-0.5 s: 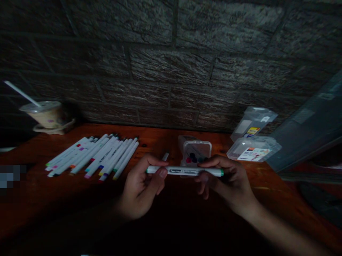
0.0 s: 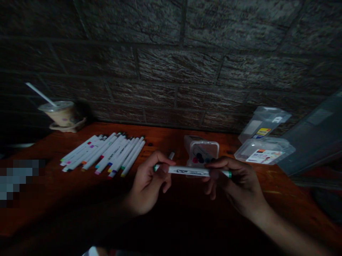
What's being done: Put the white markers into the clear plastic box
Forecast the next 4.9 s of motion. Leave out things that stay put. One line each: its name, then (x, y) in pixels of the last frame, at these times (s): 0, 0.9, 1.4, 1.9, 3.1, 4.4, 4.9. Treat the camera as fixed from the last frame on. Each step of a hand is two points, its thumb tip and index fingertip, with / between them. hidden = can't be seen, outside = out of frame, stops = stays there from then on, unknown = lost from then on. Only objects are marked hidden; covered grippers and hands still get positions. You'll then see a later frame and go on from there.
white marker with green ends: (192, 171) (192, 166) (193, 160) (192, 158) (193, 157) (193, 163) (193, 159)
left hand: (168, 163)/(172, 168) (170, 160)/(174, 163) (167, 153)/(172, 155) (162, 151)/(172, 151) (164, 151)/(173, 149) (174, 162)/(176, 158) (165, 154)/(172, 152)
right hand: (210, 171)/(208, 170) (214, 164)/(209, 163) (221, 160)/(216, 160) (227, 156)/(218, 154) (226, 155)/(218, 163) (216, 162)/(212, 163) (225, 155)/(219, 161)

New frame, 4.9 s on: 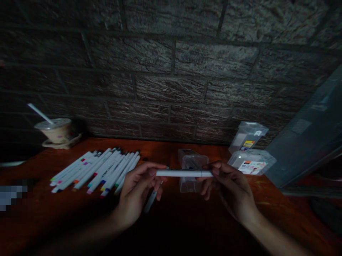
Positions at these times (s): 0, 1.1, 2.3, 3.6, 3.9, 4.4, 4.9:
white marker with green ends: (184, 174) (184, 169) (184, 181) (184, 170) stops
left hand: (158, 169)/(165, 167) (157, 166)/(166, 161) (171, 179)/(170, 177) (157, 167)/(165, 163) (156, 166)/(164, 162) (154, 168)/(164, 162) (161, 169)/(167, 164)
right hand: (212, 169)/(207, 174) (211, 165)/(204, 168) (197, 181)/(200, 178) (212, 168)/(205, 166) (214, 166)/(205, 166) (214, 165)/(204, 167) (206, 173)/(203, 167)

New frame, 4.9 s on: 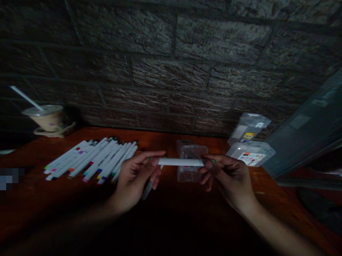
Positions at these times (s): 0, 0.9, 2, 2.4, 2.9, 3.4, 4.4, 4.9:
white marker with green ends: (182, 162) (183, 168) (182, 160) (180, 161) (183, 162) (184, 170) (182, 163) (182, 162)
left hand: (158, 159)/(165, 153) (169, 169)/(168, 165) (152, 156)/(162, 153) (149, 156)/(162, 153) (161, 160)/(165, 155) (172, 170)/(167, 167) (157, 157)/(166, 152) (151, 154)/(164, 150)
right hand: (205, 163)/(202, 157) (197, 170)/(201, 168) (213, 158)/(200, 159) (214, 157)/(204, 156) (208, 160)/(204, 161) (196, 173)/(203, 169) (210, 160)/(207, 167) (213, 158)/(203, 158)

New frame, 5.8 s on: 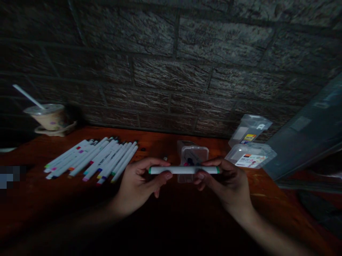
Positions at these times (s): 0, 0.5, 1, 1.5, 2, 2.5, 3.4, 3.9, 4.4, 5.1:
left hand: (170, 174)/(170, 167) (171, 171)/(169, 165) (163, 161)/(166, 158) (156, 156)/(164, 153) (154, 156)/(164, 153) (166, 162)/(167, 158) (168, 168)/(168, 166) (162, 160)/(167, 157) (157, 158)/(166, 153) (153, 159)/(167, 154)
right hand: (197, 173)/(203, 168) (197, 172)/(201, 169) (205, 165)/(202, 163) (214, 161)/(202, 164) (216, 160)/(204, 160) (205, 163)/(203, 164) (199, 169)/(199, 168) (206, 164)/(201, 165) (215, 161)/(201, 160) (216, 159)/(202, 160)

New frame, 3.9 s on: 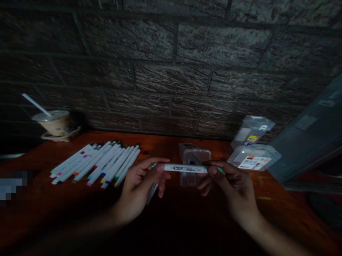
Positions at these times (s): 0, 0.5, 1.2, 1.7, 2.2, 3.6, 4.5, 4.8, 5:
left hand: (164, 164)/(169, 161) (159, 162)/(168, 157) (155, 163)/(169, 158) (156, 163)/(168, 158) (158, 162)/(168, 158) (169, 169)/(171, 165) (165, 165)/(165, 162) stops
right hand: (209, 167)/(204, 168) (217, 164)/(204, 163) (218, 162)/(204, 163) (217, 161)/(204, 163) (217, 161)/(203, 163) (204, 174)/(203, 169) (200, 180)/(197, 173) (205, 175)/(201, 173) (201, 178)/(201, 170)

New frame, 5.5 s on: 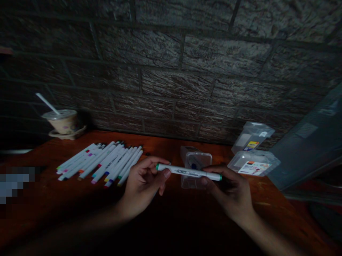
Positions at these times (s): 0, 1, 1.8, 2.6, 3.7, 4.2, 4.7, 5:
white marker with green ends: (189, 172) (194, 176) (229, 183) (227, 183) (229, 187) (229, 187) (229, 188) (231, 189)
left hand: (171, 170)/(170, 165) (187, 180)/(194, 167) (225, 180)/(235, 174) (222, 178)/(233, 175) (223, 179)/(235, 176) (223, 179)/(235, 176) (224, 180)/(235, 177) (226, 180)/(237, 177)
right hand: (203, 179)/(202, 173) (202, 183)/(199, 176) (216, 173)/(216, 170) stops

